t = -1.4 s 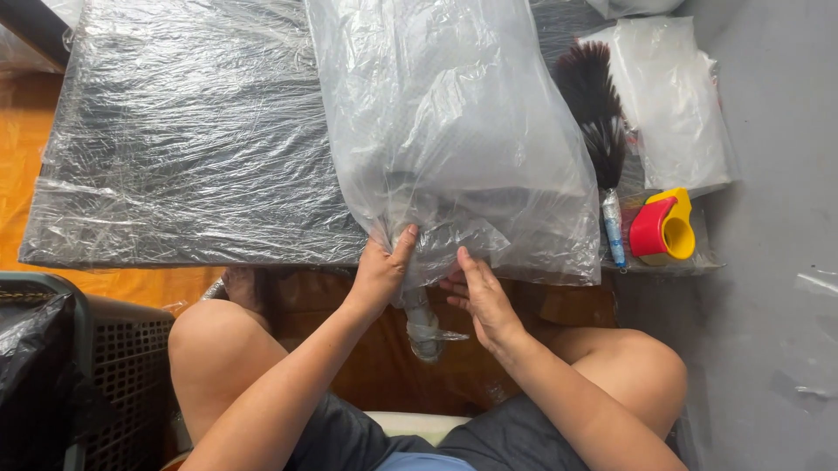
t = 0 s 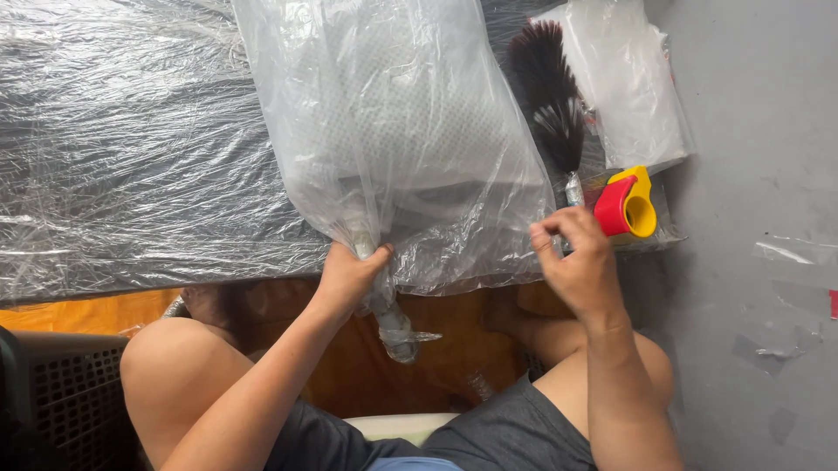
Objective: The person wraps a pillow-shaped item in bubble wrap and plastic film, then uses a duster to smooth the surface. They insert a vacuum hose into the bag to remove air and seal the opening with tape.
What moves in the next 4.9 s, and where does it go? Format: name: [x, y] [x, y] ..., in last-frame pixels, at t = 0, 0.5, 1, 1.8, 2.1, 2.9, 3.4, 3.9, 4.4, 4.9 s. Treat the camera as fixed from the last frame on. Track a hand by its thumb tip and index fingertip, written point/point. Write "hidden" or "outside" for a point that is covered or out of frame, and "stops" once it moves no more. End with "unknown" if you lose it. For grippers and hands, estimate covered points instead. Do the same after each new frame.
white pillow in translucent plastic bag: [390, 131] [387, 131] [385, 127] [387, 123] [386, 117] [383, 116] [384, 117] [383, 119] [379, 117] [374, 110]
left hand: [401, 244]/[369, 232] [406, 251]/[374, 238] [404, 246]/[374, 236] [397, 250]/[375, 237] [401, 250]/[378, 240] [412, 242]/[374, 228] [416, 242]/[378, 222] [414, 236]/[372, 218] [415, 240]/[373, 219] [409, 228]/[375, 216]
right hand: [531, 228]/[538, 233] [522, 268]/[538, 262] [524, 244]/[527, 227] [458, 237]/[471, 215] [458, 285]/[470, 274] [440, 259]/[442, 254] [473, 228]/[476, 230] [474, 210]/[467, 230] [430, 255]/[424, 248] [384, 225]/[387, 235]

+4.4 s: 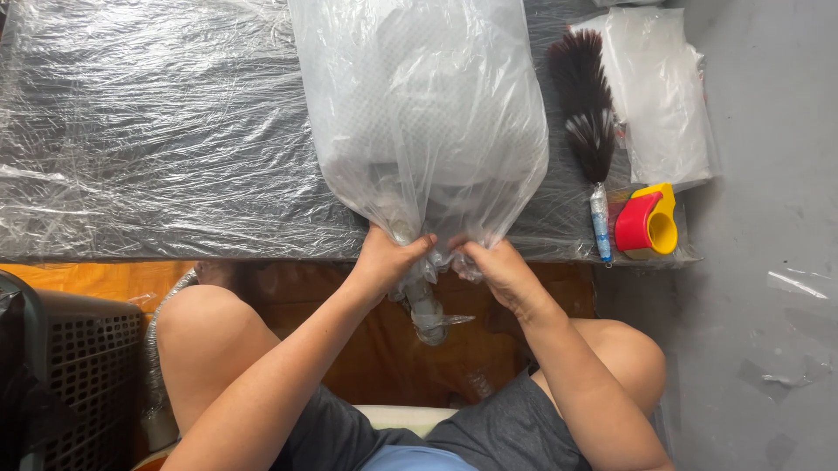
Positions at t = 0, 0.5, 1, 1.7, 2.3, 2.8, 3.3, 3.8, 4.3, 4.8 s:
white pillow in translucent plastic bag: [419, 107] [419, 100] [418, 98] [413, 74] [419, 75] [413, 70] [416, 72] [417, 64] [415, 63] [413, 85]
gray plastic-wrapped vacuum hose: [428, 318] [429, 316] [433, 312] [443, 302] [449, 303] [448, 307] [445, 312] [425, 332] [414, 338] [415, 322]
left hand: [445, 233]/[401, 209] [440, 221]/[404, 206] [436, 220]/[414, 227] [449, 227]/[423, 242] [402, 216]/[393, 235] [402, 219]/[397, 233] [385, 204]/[375, 212] [404, 200]/[394, 199] [401, 200]/[397, 202] [341, 156]/[316, 153]
right hand: [454, 250]/[449, 242] [419, 216]/[418, 226] [423, 239]/[422, 226] [377, 249]/[402, 226] [389, 241]/[412, 220] [373, 254]/[396, 213] [388, 246]/[402, 208] [386, 240]/[388, 227] [390, 236]/[401, 234] [385, 246]/[383, 232]

